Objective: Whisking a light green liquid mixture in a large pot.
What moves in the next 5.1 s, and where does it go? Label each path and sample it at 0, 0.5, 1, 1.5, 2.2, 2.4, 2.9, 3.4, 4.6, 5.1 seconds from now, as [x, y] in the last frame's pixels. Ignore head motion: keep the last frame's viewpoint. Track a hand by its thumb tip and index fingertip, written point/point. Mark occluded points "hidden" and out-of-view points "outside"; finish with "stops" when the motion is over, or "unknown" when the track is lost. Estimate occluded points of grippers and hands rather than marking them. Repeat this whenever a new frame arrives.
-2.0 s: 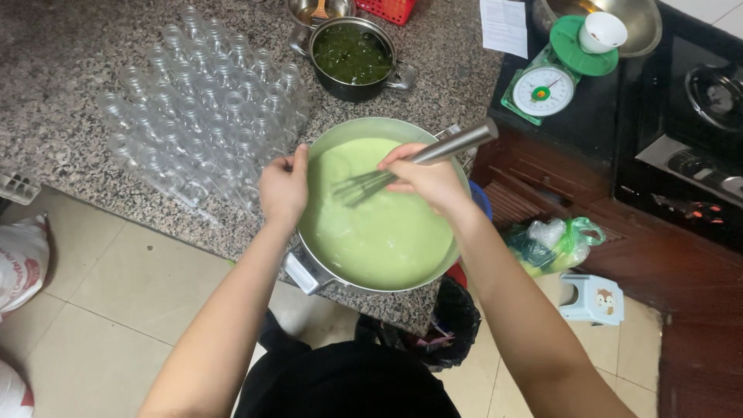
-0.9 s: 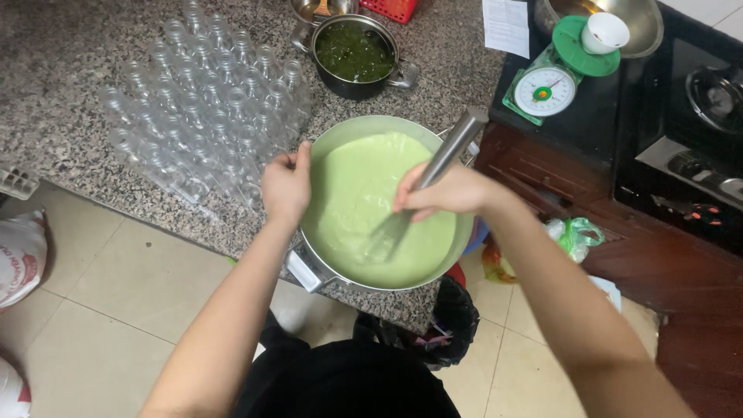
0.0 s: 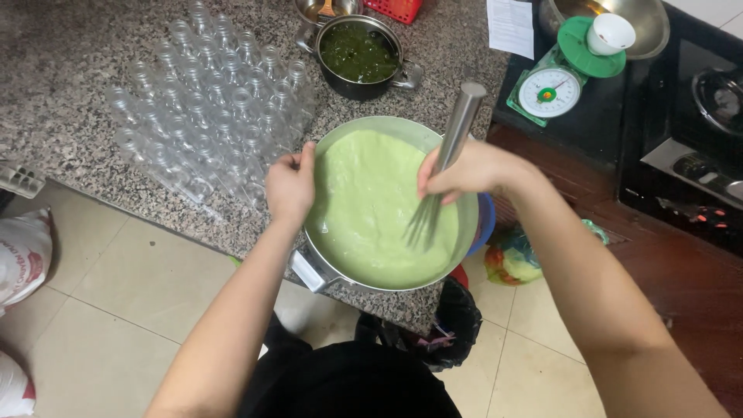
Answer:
metal whisk: [446, 165] [406, 142] [458, 151] [404, 140] [468, 124] [443, 124] [429, 177] [417, 148] [415, 194] [375, 208]
right hand: [427, 190]/[421, 189] [379, 151]/[380, 149] [438, 175]/[432, 172] [378, 154]/[377, 150] [442, 144]/[439, 140] [415, 137]/[413, 132] [411, 202]/[405, 199] [389, 163]/[388, 162] [399, 228]/[393, 232] [369, 239]/[358, 236]

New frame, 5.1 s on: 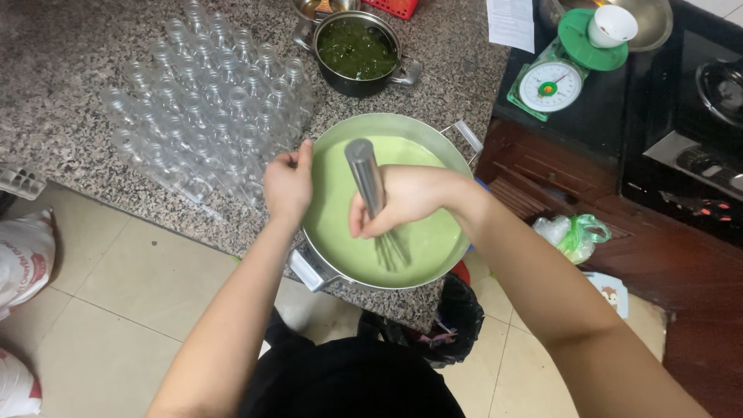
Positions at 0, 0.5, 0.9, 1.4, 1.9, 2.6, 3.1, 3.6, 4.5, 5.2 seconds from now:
metal whisk: [374, 206] [387, 133] [458, 136] [389, 193] [429, 132] [430, 169] [446, 162] [457, 167] [463, 166] [459, 138]
right hand: [368, 238]/[357, 234] [364, 141]/[366, 134] [433, 150]/[433, 145] [375, 217]/[368, 213] [411, 131]/[411, 121] [413, 174]/[407, 168] [427, 168]/[424, 159] [434, 173]/[432, 166] [455, 140]/[457, 162] [449, 116]/[452, 131]

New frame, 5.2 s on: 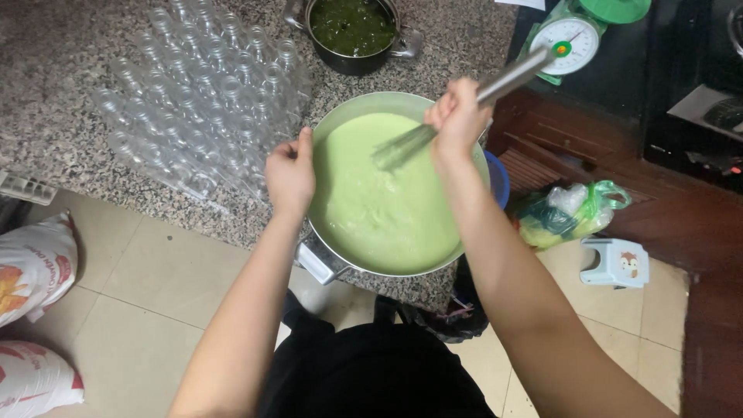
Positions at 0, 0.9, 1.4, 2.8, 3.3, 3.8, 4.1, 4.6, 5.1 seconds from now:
metal whisk: [462, 108] [432, 125] [457, 103] [429, 124] [431, 109] [439, 116] [457, 106] [430, 139] [510, 131]
right hand: [450, 84]/[454, 100] [415, 108]/[425, 114] [445, 82]/[453, 96] [418, 101]/[428, 111] [415, 87]/[426, 100] [428, 94]/[438, 111] [445, 85]/[452, 103] [415, 118]/[428, 132] [541, 93]/[530, 121]

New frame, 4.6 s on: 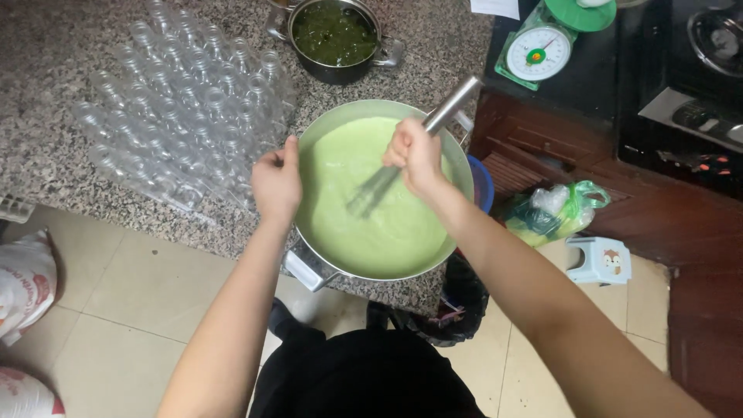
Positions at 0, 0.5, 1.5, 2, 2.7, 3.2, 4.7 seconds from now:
metal whisk: [414, 146] [490, 137] [451, 137] [431, 137] [422, 147] [437, 132] [472, 136]
right hand: [398, 126]/[412, 140] [518, 101]/[509, 128] [471, 93]/[474, 113] [451, 96]/[451, 116] [436, 106]/[442, 124] [450, 82]/[446, 103] [490, 91]/[494, 112]

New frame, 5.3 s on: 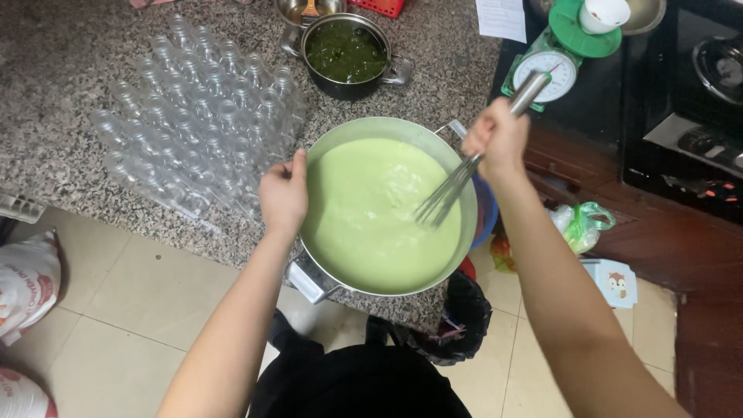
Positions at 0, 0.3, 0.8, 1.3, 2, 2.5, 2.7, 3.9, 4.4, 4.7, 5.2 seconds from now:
metal whisk: [482, 149] [478, 149] [481, 138] [477, 131] [467, 155] [474, 160] [454, 175] [424, 170] [416, 147] [413, 165] [419, 153]
right hand: [488, 107]/[497, 127] [486, 105]/[492, 125] [475, 100]/[490, 116] [477, 90]/[488, 109] [466, 113]/[475, 131] [488, 118]/[491, 139] [457, 132]/[464, 151] [417, 131]/[432, 143] [409, 115]/[419, 130] [405, 124]/[415, 138] [411, 111]/[422, 128]

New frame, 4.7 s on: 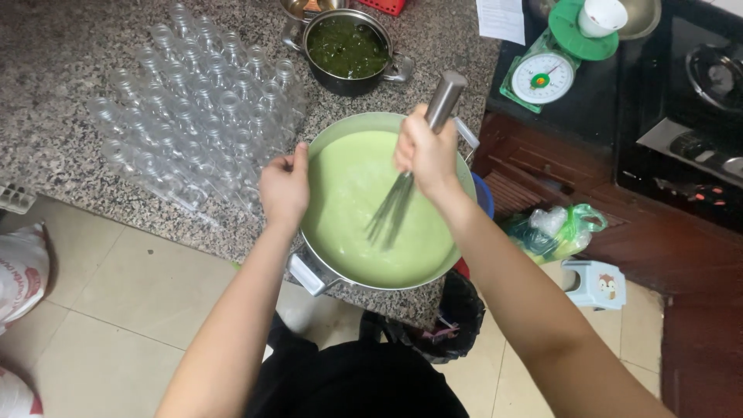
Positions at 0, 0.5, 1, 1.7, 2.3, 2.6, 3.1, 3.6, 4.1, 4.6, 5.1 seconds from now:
metal whisk: [416, 159] [422, 147] [430, 141] [415, 170] [436, 166] [411, 171] [426, 156] [445, 153] [451, 148] [445, 152] [428, 156]
right hand: [409, 119]/[419, 133] [416, 106]/[426, 123] [427, 107]/[438, 124] [414, 135]/[428, 153] [429, 130]/[442, 148] [409, 134]/[426, 152] [424, 115]/[434, 130] [448, 114]/[456, 134] [464, 108]/[471, 129] [451, 123]/[460, 144] [429, 127]/[439, 146]

